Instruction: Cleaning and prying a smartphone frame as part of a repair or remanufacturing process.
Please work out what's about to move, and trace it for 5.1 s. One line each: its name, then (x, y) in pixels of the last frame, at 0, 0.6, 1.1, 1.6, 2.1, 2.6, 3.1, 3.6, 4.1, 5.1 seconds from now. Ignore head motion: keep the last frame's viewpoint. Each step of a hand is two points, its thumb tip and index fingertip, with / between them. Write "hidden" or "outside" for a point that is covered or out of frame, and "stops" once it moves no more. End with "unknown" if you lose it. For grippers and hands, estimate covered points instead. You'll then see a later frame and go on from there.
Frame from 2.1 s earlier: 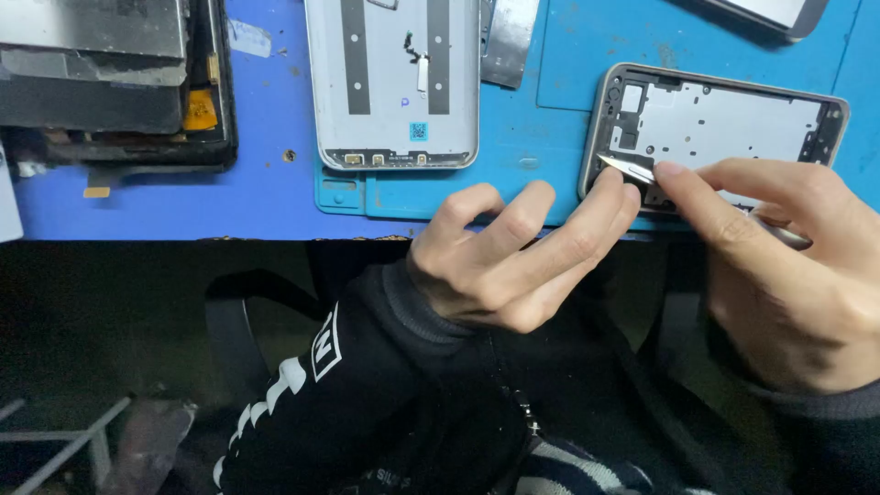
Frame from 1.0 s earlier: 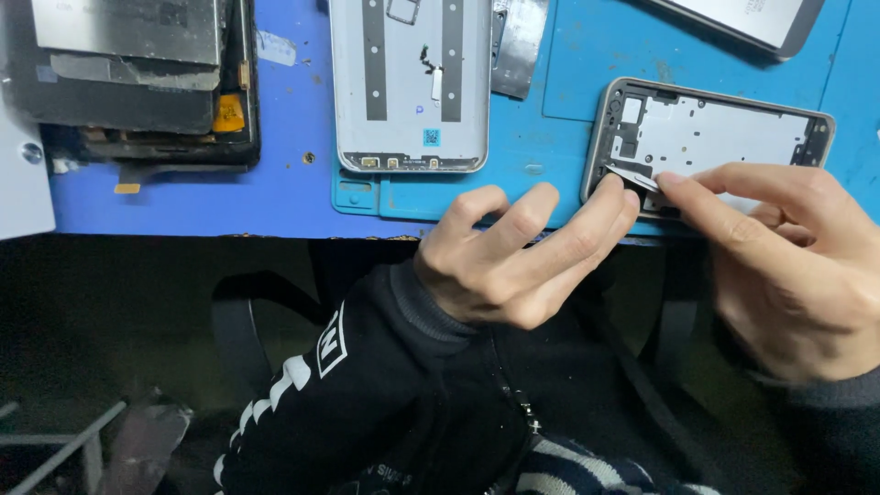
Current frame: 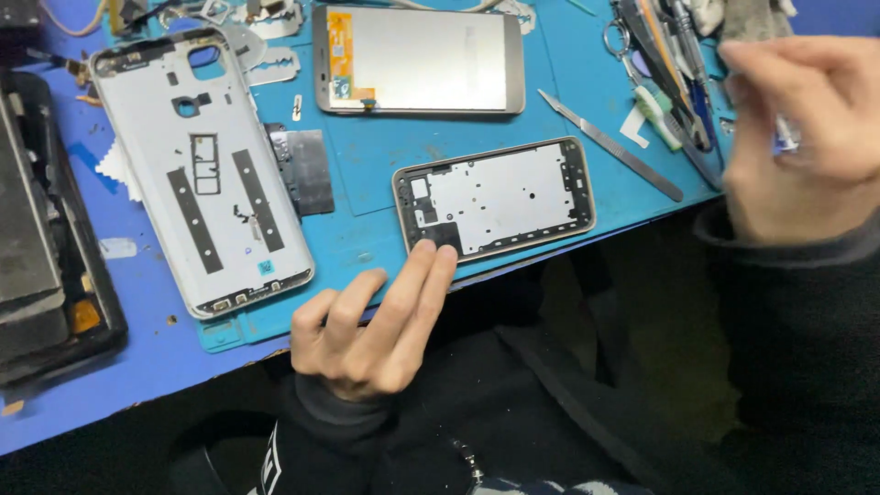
smartphone mid-frame: (495, 201) (500, 203) (502, 201) (502, 200) (508, 216) (498, 223) (485, 213) (460, 224) stops
pointed silver craft knife: (781, 131) (725, 143) hidden hidden hidden hidden hidden hidden hidden hidden
double-ended metal pry spatula: hidden hidden hidden hidden hidden hidden (602, 275) (560, 309) (546, 314) (557, 318)
black tweezers: (657, 76) (657, 76) (669, 53) (650, 49) (643, 63) (643, 63) (643, 63) hidden hidden hidden
left hand: (428, 272)/(443, 248) (430, 272)/(445, 251) (431, 275)/(445, 251) (429, 276)/(444, 251) (428, 291)/(448, 264) (427, 298)/(444, 275) (405, 301)/(424, 263) (404, 304)/(423, 276) stops
right hand: (713, 114)/(706, 82) (722, 161)/(746, 163) (696, 139)/(715, 130) (698, 77)/(715, 70) (682, 125)/(706, 119) unknown

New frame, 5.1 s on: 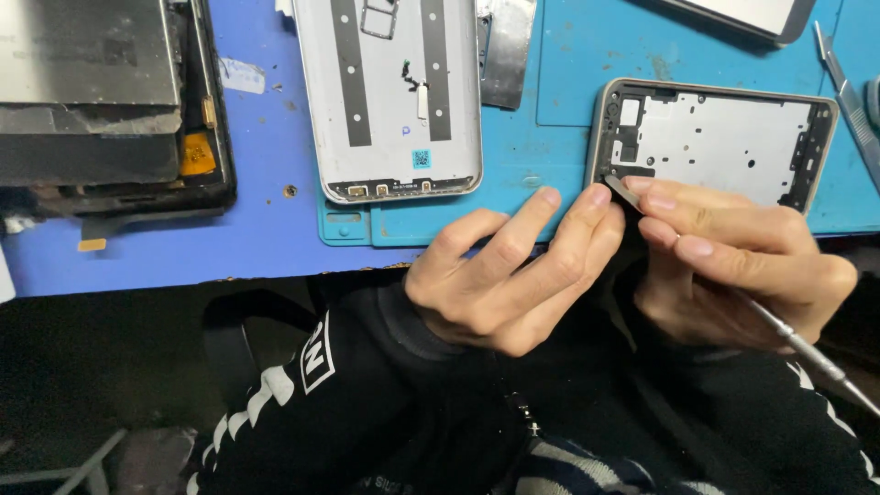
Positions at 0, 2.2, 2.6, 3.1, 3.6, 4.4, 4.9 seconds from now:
smartphone mid-frame: (710, 154) (698, 172) (698, 171) (701, 171) (686, 169) (700, 177) (701, 175)
double-ended metal pry spatula: (749, 301) hidden (745, 246) (729, 228) (707, 247) (809, 355) (854, 166)
left hand: (572, 226)/(612, 199) (565, 236)/(592, 221) (554, 247)/(594, 221) (556, 254)/(594, 218) (558, 251)/(589, 216) (562, 249)/(586, 227) (563, 242)/(585, 227)
right hand: (643, 227)/(690, 220) (766, 207)/(799, 119) (668, 208)/(624, 166) (668, 206)/(635, 154) (633, 213)/(637, 172) (744, 310)/(752, 302) (762, 188)/(775, 206)

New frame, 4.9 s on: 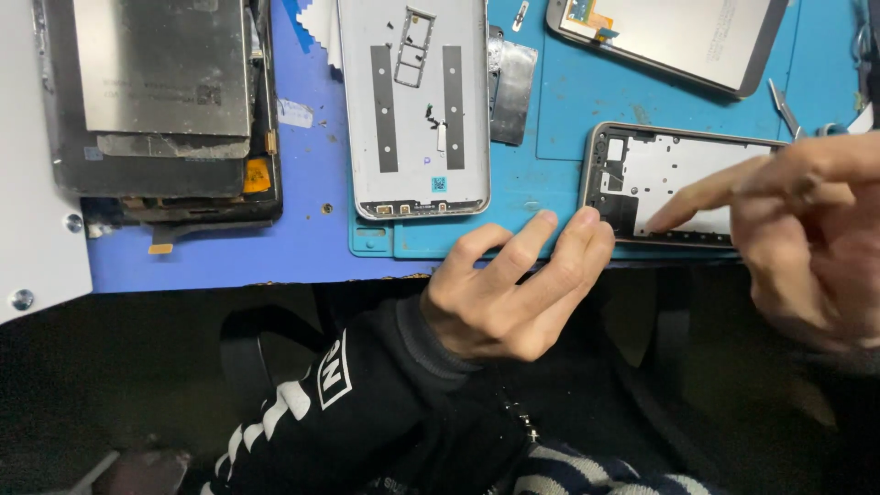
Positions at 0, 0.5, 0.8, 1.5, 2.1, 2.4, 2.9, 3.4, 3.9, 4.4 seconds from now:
smartphone mid-frame: (685, 187) (726, 192) (735, 189) (737, 195) (731, 191) (730, 190) (729, 194) (731, 195) (695, 182) (681, 181)
double-ended metal pry spatula: (806, 184) (634, 210) (629, 203) (645, 202) (662, 211) (664, 216) (715, 252) (708, 244) (684, 249) (687, 251)
left hand: (574, 243)/(593, 231) (598, 262)/(626, 230) (602, 251)/(628, 221) (606, 258)/(626, 233) (601, 256)/(624, 234) (604, 254)/(624, 235) (604, 259)/(623, 239) (594, 254)/(625, 230) (572, 238)/(603, 216) (564, 237)/(594, 214)
right hand: (736, 203)/(747, 217) (665, 222)/(645, 152) (657, 214)/(644, 154) (630, 221)/(644, 160) (639, 231)/(650, 178) (641, 236)/(658, 184) (648, 226)/(671, 185) (648, 225)/(667, 204) (629, 223)/(649, 202) (634, 225)/(655, 210)

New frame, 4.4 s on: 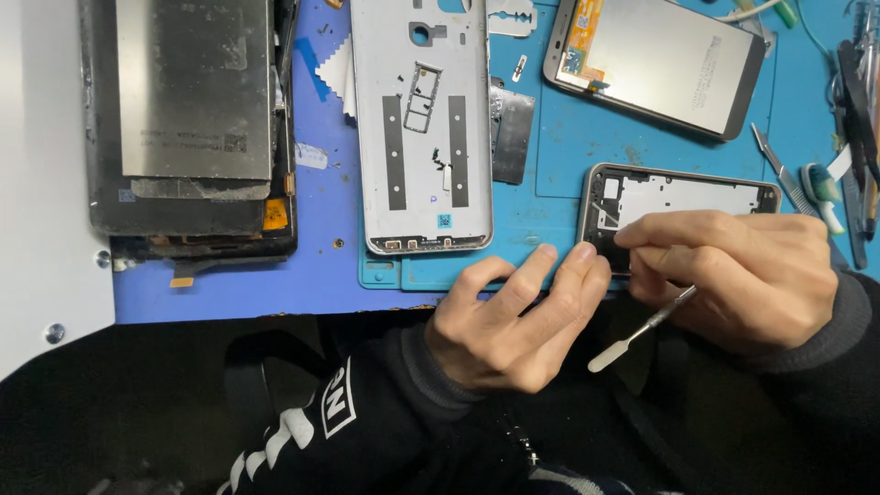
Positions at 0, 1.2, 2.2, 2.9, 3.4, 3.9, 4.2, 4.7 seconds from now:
smartphone mid-frame: (677, 226) (711, 236) (701, 242) (685, 248) (644, 231) (627, 227) stops
double-ended metal pry spatula: (689, 292) (619, 255) (735, 331) outside (726, 255) (694, 256) stops
left hand: (568, 280)/(595, 257) (589, 302)/(608, 271) (585, 298)/(608, 278) (573, 286)/(596, 271) (553, 281)/(575, 266) (549, 273)/(568, 260) stops
right hand: (635, 266)/(654, 252) (646, 239)/(621, 191) (715, 315)/(728, 298) (840, 376)/(783, 324) (674, 236)/(700, 236) (637, 238)/(665, 247) (629, 234)/(633, 249) (623, 237)/(637, 251)

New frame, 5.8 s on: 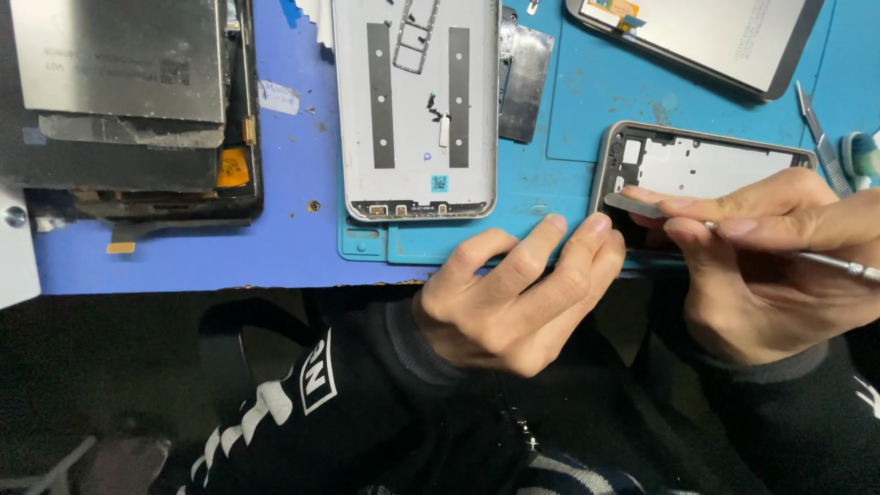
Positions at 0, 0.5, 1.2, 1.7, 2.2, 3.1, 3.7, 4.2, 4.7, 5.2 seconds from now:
smartphone mid-frame: (701, 193) (702, 191) (710, 194) (707, 194) (709, 190) (730, 186) (727, 183) (730, 189) (725, 189) (720, 187)
double-ended metal pry spatula: (767, 245) (768, 245) (774, 244) (767, 260) (744, 319) (760, 326) (763, 325) (768, 332) (764, 317) (758, 302)
right hand: (680, 202)/(706, 223) (678, 198)/(706, 225) (679, 205)/(744, 218) (672, 210)/(759, 217) (647, 262)/(674, 253) (638, 244)/(675, 256) (648, 240)/(707, 252) (652, 249)/(705, 260) (655, 240)/(711, 257) (648, 240)/(697, 251)

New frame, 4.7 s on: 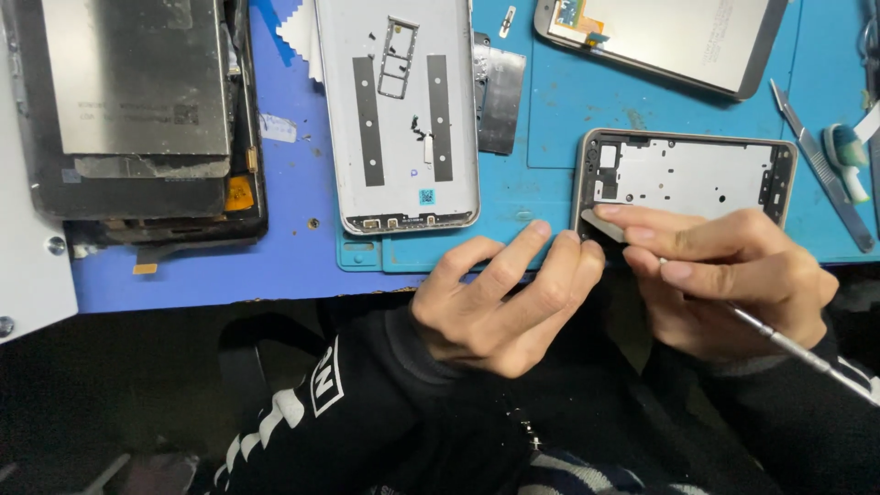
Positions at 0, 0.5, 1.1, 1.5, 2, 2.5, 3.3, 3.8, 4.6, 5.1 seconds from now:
smartphone mid-frame: (683, 193) (678, 190) (677, 191) (679, 193) (676, 189) (677, 191) (683, 188) (685, 197) (676, 186) (670, 180)
double-ended metal pry spatula: (736, 312) (729, 298) (727, 296) (739, 294) (735, 290) (739, 293) (736, 286) (741, 320) (752, 229) (737, 244)
left hand: (558, 263)/(582, 247) (558, 265)/(584, 247) (563, 266)/(581, 247) (558, 261)/(582, 243) (555, 260)/(574, 245) (553, 261)/(571, 246) (549, 269)/(578, 246) (551, 272)/(581, 253) (573, 253)/(595, 232) (565, 245)/(587, 231)
right hand: (630, 243)/(683, 257) (624, 243)/(669, 251) (627, 236)/(676, 246) (634, 241)/(676, 251) (638, 238)/(688, 245) (634, 239)/(672, 254) (630, 241)/(674, 248) (630, 266)/(684, 274) (660, 172)/(709, 190) (633, 189)/(645, 217)

